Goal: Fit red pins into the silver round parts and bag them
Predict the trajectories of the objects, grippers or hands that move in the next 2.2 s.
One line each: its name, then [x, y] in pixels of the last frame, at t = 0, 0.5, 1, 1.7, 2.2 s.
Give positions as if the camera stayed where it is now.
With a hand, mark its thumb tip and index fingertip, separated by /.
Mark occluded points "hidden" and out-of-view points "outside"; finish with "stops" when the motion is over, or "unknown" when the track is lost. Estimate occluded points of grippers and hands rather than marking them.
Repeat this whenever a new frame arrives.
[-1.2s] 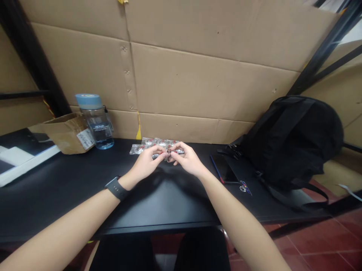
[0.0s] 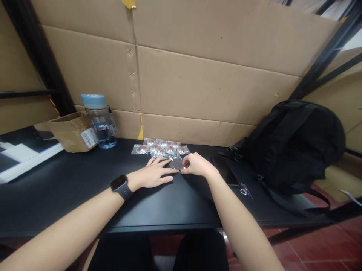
left hand: [173, 178]/[177, 172] [172, 180]/[178, 173] [162, 165]/[168, 165] [165, 162]/[161, 166] [165, 164]/[170, 159]
right hand: [182, 173]/[183, 168] [177, 166]/[176, 160] [184, 161]/[181, 159] [177, 163]/[177, 157] [175, 161]/[171, 157]

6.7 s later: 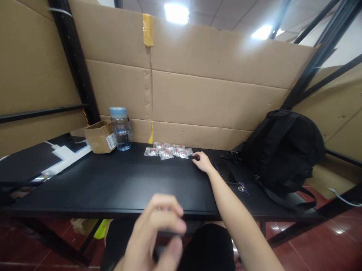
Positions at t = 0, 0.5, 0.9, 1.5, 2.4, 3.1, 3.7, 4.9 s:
small clear plastic bag: [166, 155] [168, 154] [169, 154] [170, 155] [170, 153] [179, 163] [179, 161] [199, 154]
left hand: [173, 211]/[179, 206] [163, 147]/[166, 145] [165, 152]/[168, 149] [169, 158]/[172, 155] [173, 153]/[175, 150] [179, 164]/[180, 156] [178, 154]/[179, 156] [174, 155]/[176, 150]
right hand: [194, 160]/[192, 156] [192, 153]/[188, 147] [184, 159]/[183, 152] [189, 154]/[185, 146] [197, 149]/[195, 150] [182, 154]/[180, 158] [182, 151]/[177, 151] [203, 150]/[208, 146]

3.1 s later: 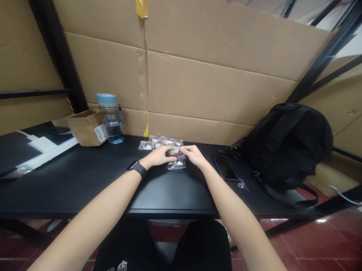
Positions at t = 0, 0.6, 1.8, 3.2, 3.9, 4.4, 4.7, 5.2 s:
small clear plastic bag: [176, 159] [176, 157] [197, 150] [197, 142] stops
small clear plastic bag: [180, 150] [180, 150] [180, 150] [179, 151] [175, 155] [173, 152] [173, 150] [174, 147]
left hand: [177, 159]/[177, 151] [175, 149]/[177, 151] [171, 149]/[173, 144] [173, 150]/[174, 149] [175, 157]/[171, 159] [173, 147]/[173, 151] [172, 145]/[172, 148] [172, 147]/[170, 146]
right hand: [180, 149]/[177, 154] [180, 145]/[174, 145] [202, 145]/[207, 141] [183, 148]/[180, 149] [178, 146]/[174, 149] [179, 149]/[178, 144] [178, 150]/[179, 143] [176, 154]/[178, 144]

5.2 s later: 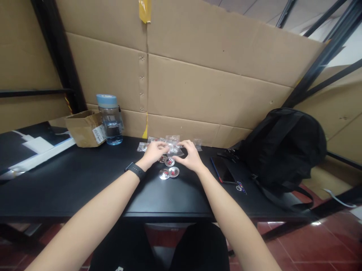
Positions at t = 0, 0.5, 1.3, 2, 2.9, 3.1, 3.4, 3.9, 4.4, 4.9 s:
small clear plastic bag: [174, 148] [176, 145] [196, 143] stops
left hand: [171, 148]/[169, 147] [173, 145]/[173, 148] [160, 157]/[165, 160] [171, 146]/[172, 143] [174, 160]/[177, 144] [176, 156]/[176, 143] [175, 152]/[176, 145] [171, 142]/[175, 141] [167, 151]/[170, 146] [170, 146]/[168, 144]
right hand: [175, 156]/[177, 146] [180, 150]/[177, 149] [183, 150]/[180, 145] [179, 151]/[183, 147] [179, 142]/[178, 146] [178, 142]/[177, 146] [184, 138]/[185, 136] [176, 149]/[179, 150] [177, 148]/[180, 150] [180, 147]/[183, 141]

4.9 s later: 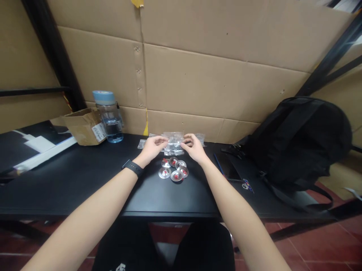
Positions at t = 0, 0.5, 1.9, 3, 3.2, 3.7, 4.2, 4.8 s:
small clear plastic bag: [174, 144] [174, 138] [197, 138] [197, 138] [197, 138] [197, 138] hidden hidden
small clear plastic bag: hidden hidden [171, 144] [177, 150] [176, 147] [173, 141] [197, 136] [197, 141]
left hand: [170, 143]/[169, 141] [170, 141]/[168, 138] [168, 143]/[171, 139] [174, 153]/[174, 143] [172, 145]/[171, 140] [171, 143]/[168, 143] [164, 140]/[163, 141] [149, 150]/[152, 142]
right hand: [181, 143]/[185, 137] [180, 144]/[176, 144] [176, 145]/[172, 144] [182, 143]/[180, 145] [182, 140]/[180, 141] [175, 149]/[177, 137] [198, 140]/[195, 140] [198, 141]/[199, 143]

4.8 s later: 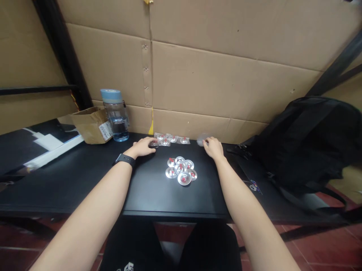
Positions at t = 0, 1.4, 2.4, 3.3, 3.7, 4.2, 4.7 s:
small clear plastic bag: [153, 144] [184, 147] [201, 132] [202, 141] [207, 140] stops
small clear plastic bag: [163, 142] hidden hidden [164, 142] [179, 141] [185, 148] [184, 148]
left hand: [155, 149]/[158, 141] [181, 142]/[179, 142] [172, 139]/[171, 136] [164, 147]/[168, 142] [181, 145]/[181, 134] [183, 159]/[186, 147] [183, 145]/[185, 149]
right hand: [204, 141]/[204, 142] [188, 145]/[190, 139] [201, 138]/[196, 139] [202, 144]/[201, 141] [185, 144]/[183, 140] [190, 140]/[189, 142] [191, 139]/[191, 141]

